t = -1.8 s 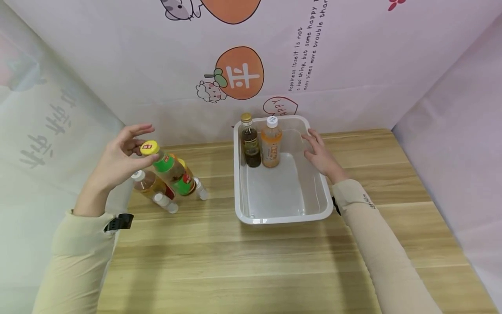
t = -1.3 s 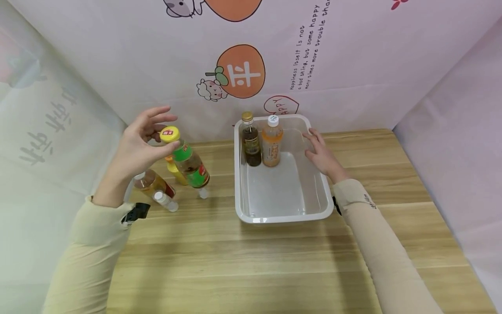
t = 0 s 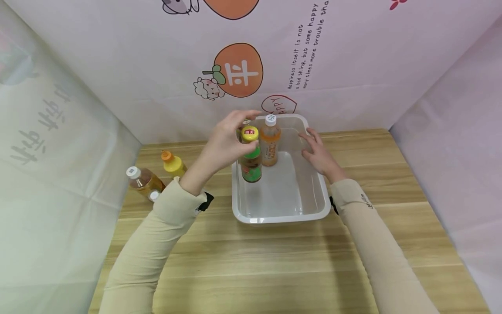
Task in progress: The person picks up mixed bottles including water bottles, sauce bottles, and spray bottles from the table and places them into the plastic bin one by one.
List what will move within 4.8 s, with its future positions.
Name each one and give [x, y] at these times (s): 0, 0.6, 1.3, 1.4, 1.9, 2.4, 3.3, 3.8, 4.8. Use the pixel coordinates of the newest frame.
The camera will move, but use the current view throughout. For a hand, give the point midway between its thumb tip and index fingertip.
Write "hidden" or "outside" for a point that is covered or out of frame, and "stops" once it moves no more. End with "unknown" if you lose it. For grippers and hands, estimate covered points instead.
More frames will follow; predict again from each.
green-label sauce bottle with yellow cap: [251, 159] [268, 165] [274, 155] [276, 155] [282, 154] [285, 152] [289, 152] [290, 152] [286, 150]
left hand: [263, 129] [282, 136] [288, 127] [289, 126] [294, 128] [298, 131] [300, 131] [300, 129] [296, 128]

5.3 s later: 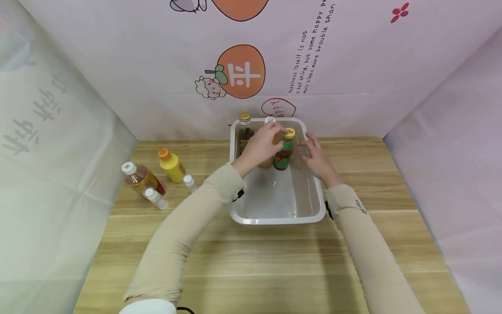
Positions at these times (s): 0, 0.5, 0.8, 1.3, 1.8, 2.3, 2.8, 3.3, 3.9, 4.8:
left hand: [290, 138] [280, 148] [257, 145] [214, 135] [166, 136] [144, 144] [135, 151] [132, 154] [130, 158] [132, 161]

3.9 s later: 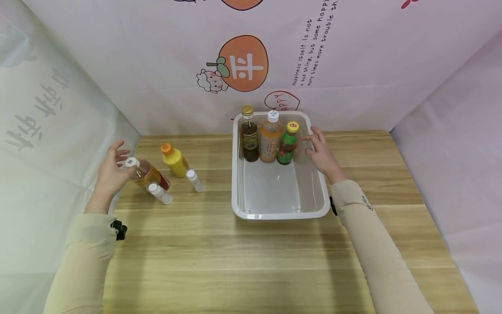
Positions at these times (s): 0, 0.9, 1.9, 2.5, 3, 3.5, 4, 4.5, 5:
red-label amber drink bottle with white cap: [147, 174] [147, 175] [135, 166] [124, 147] [133, 138] [159, 132] [196, 128] [230, 128] [249, 137]
left hand: [133, 153] [135, 156] [112, 141] [91, 116] [100, 99] [135, 89] [185, 83] [230, 85] [256, 95]

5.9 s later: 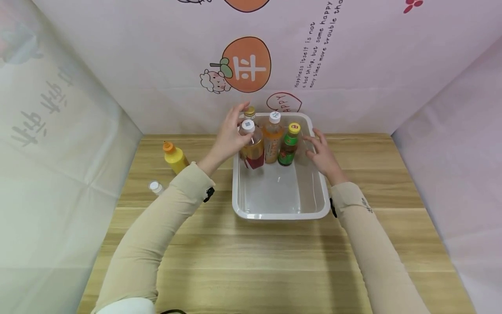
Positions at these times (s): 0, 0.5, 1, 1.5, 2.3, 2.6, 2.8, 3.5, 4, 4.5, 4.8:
red-label amber drink bottle with white cap: [252, 147] [253, 152] [253, 156] [254, 158] [253, 159] [253, 159] stops
left hand: [256, 118] [256, 126] [257, 130] [258, 132] [257, 132] [257, 132] [257, 132] [256, 131] [249, 130] [240, 129] [231, 126]

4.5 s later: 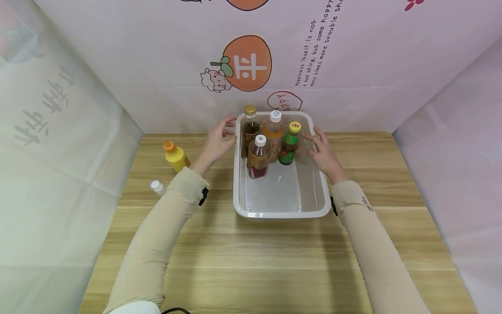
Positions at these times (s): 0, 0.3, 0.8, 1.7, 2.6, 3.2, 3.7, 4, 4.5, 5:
left hand: [240, 128] [231, 125] [215, 119] [184, 117] [170, 130] [171, 137] [172, 139] stops

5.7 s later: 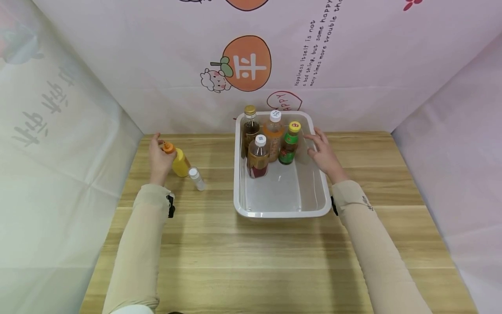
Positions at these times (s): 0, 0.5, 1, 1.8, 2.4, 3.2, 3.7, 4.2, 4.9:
yellow squeeze bottle with orange nozzle: [179, 160] [179, 163] [178, 163] [169, 160] [165, 146] [184, 134] [204, 133] [223, 133] [260, 144]
left hand: [171, 143] [172, 144] [172, 146] [162, 142] [157, 123] [179, 110] [200, 107] [225, 107] [271, 116]

